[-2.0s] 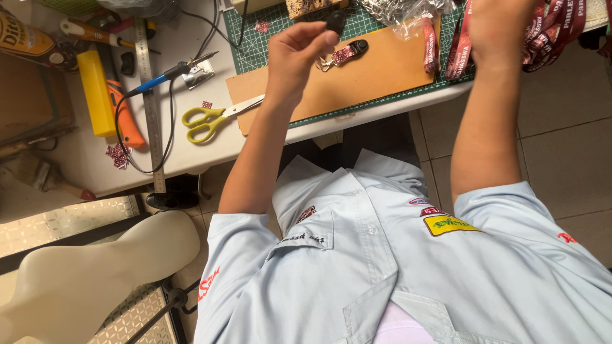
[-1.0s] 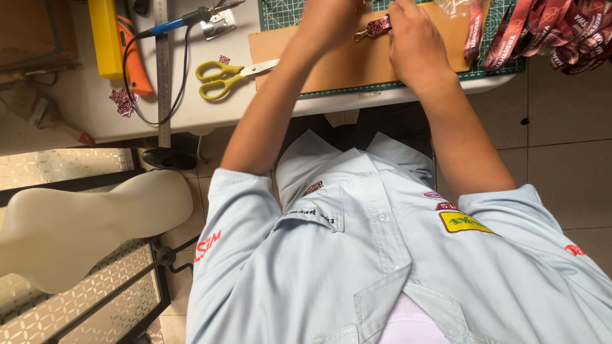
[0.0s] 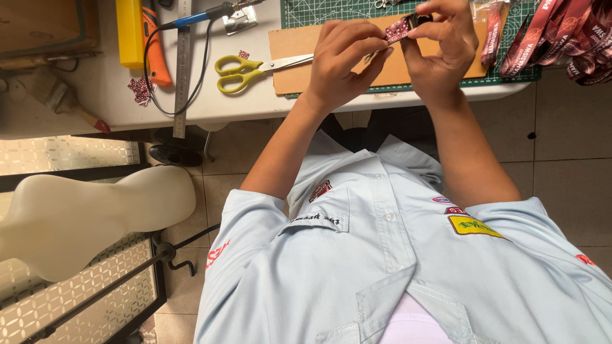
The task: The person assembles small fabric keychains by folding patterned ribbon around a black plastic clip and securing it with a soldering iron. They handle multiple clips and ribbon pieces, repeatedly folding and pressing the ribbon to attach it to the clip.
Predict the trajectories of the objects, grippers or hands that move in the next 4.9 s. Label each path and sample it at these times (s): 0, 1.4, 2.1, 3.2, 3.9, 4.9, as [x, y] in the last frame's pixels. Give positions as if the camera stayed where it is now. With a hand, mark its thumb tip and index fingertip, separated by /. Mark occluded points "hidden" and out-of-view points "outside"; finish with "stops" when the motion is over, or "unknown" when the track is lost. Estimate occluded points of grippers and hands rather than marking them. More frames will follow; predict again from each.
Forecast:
black plastic buckle clip: [417, 19] [384, 9] [388, 15] [396, 24] [412, 35] [398, 24]
patterned ribbon with metal hook: [395, 32] [379, 25] [390, 34] [393, 48] [392, 62] [393, 32]
left hand: [386, 49]/[381, 46] [368, 34]/[367, 23] [374, 39]/[375, 25] [379, 57]/[379, 48] [376, 43]/[371, 21] [389, 46]/[388, 42]
right hand: [396, 28]/[411, 32] [376, 37]/[378, 35] [381, 42]/[387, 42] [418, 34]/[401, 18] [418, 40]/[420, 24] [409, 28]/[411, 23]

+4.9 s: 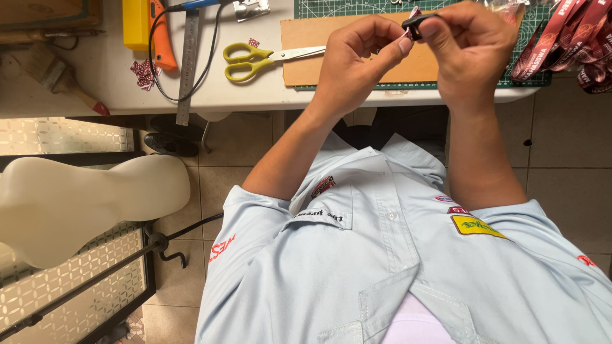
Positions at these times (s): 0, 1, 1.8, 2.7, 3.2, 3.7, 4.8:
black plastic buckle clip: [418, 23] [424, 37] [426, 39] [423, 33] [427, 33] [431, 34] [405, 35]
patterned ribbon with metal hook: [411, 31] [430, 32] [425, 39] [399, 37] [416, 46] [413, 35] [411, 34]
left hand: [406, 44]/[405, 41] [399, 46]/[412, 36] [405, 47]/[409, 40] [411, 49]/[412, 17] [418, 49]/[424, 32] [406, 44]/[411, 13] [396, 28]/[371, 22]
right hand: [430, 28]/[431, 23] [427, 53]/[447, 1] [421, 57]/[439, 17] [437, 29]/[437, 28] [429, 32]/[431, 32] [439, 40]/[435, 16] [395, 55]/[409, 22]

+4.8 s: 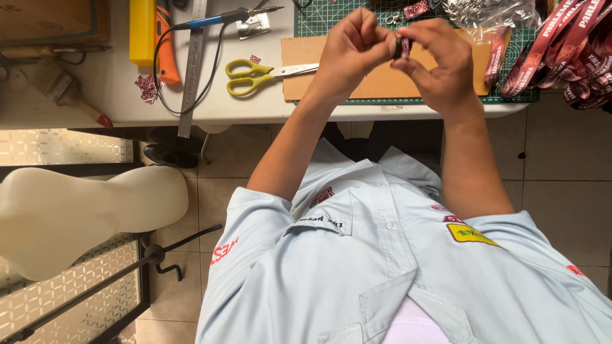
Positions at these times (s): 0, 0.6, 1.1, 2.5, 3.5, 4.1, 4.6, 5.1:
black plastic buckle clip: [400, 48] [402, 44] [406, 48] [419, 29] [423, 39] [425, 39] [420, 46] [418, 47]
patterned ribbon with metal hook: [405, 47] [387, 53] [408, 53] [389, 30] [406, 45] [409, 42] [396, 52] [382, 63]
left hand: [392, 41]/[367, 36] [391, 35]/[368, 32] [401, 45]/[409, 41] [384, 35]/[388, 24] [409, 48]/[403, 46] [412, 48]/[408, 41] [408, 51]/[406, 42] [404, 49]/[396, 34]
right hand: [390, 67]/[404, 36] [386, 51]/[405, 28] [397, 57]/[409, 35] [428, 31]/[415, 21] [433, 41]/[433, 36] [421, 53]/[433, 39] [417, 51]/[428, 43] [413, 54]/[426, 46]

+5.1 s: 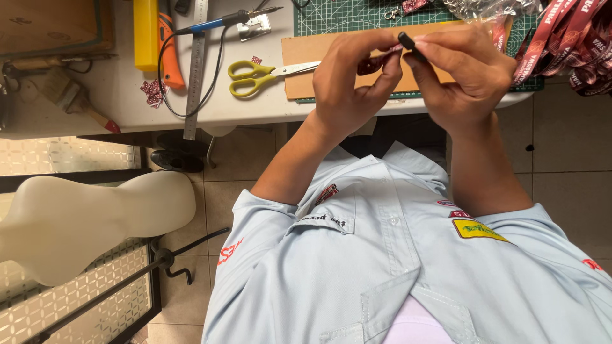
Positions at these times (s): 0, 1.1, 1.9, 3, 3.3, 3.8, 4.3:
black plastic buckle clip: [410, 45] [408, 58] [416, 41] [403, 50] [403, 55] [406, 56] [428, 51]
patterned ribbon with metal hook: [375, 62] [364, 77] [372, 58] [362, 64] [363, 65] [370, 69] [419, 86]
left hand: [396, 47]/[387, 33] [393, 58]/[388, 45] [394, 50]/[387, 27] [390, 51]/[385, 42] [393, 58]/[383, 37] [394, 64]/[377, 33] [404, 54]/[417, 43]
right hand: [406, 52]/[418, 44] [409, 69]/[417, 64] [429, 47]/[429, 38] [404, 61]/[414, 54] [402, 68]/[412, 61] [406, 69]/[417, 60] [443, 50]/[444, 39]

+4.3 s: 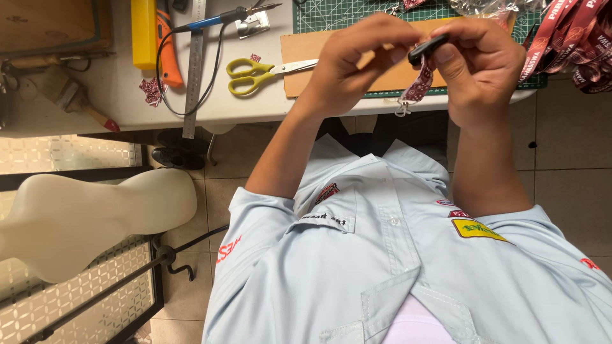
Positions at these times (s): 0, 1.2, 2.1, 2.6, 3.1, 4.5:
black plastic buckle clip: [427, 49] [428, 37] [415, 46] [417, 48] stops
patterned ribbon with metal hook: [419, 84] [430, 50] [416, 51] [425, 47] [425, 51] [425, 46]
left hand: [403, 53]/[416, 41] [404, 75]/[422, 49] [399, 61]/[396, 55] [402, 59]/[406, 50] [400, 62]/[400, 48] [404, 71]/[402, 60]
right hand: [443, 48]/[443, 37] [451, 33]/[430, 25] [434, 42]/[417, 26] [434, 41]/[437, 20] [434, 47]/[429, 36] [429, 48]/[422, 35]

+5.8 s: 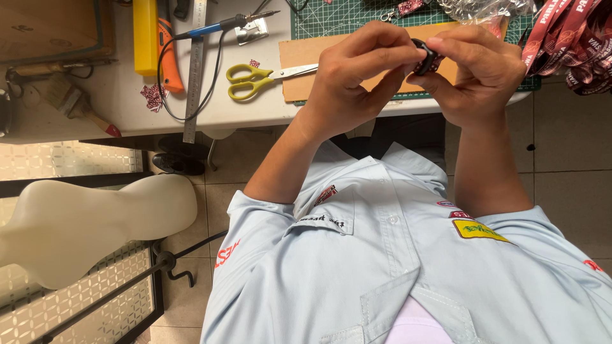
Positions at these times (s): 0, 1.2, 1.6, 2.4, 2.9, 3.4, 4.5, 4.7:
black plastic buckle clip: [425, 57] [414, 77] [415, 65] [420, 69] [418, 76] [418, 70] [419, 66] [420, 60]
patterned ribbon with metal hook: [432, 64] [417, 80] [425, 71] [432, 73] [431, 78] [430, 75] [423, 66] [422, 59]
left hand: [407, 65]/[419, 55] [404, 72]/[410, 45] [411, 67]/[406, 56] [410, 81]/[418, 61] [409, 79]/[406, 73] [404, 71]/[408, 65] [409, 68]/[417, 50] [408, 64]/[422, 35]
right hand: [406, 76]/[429, 40] [407, 82]/[415, 62] [402, 82]/[418, 51] [414, 79]/[428, 48] [408, 92]/[427, 58] [407, 83]/[425, 56] [409, 81]/[421, 47] [406, 71]/[426, 43]

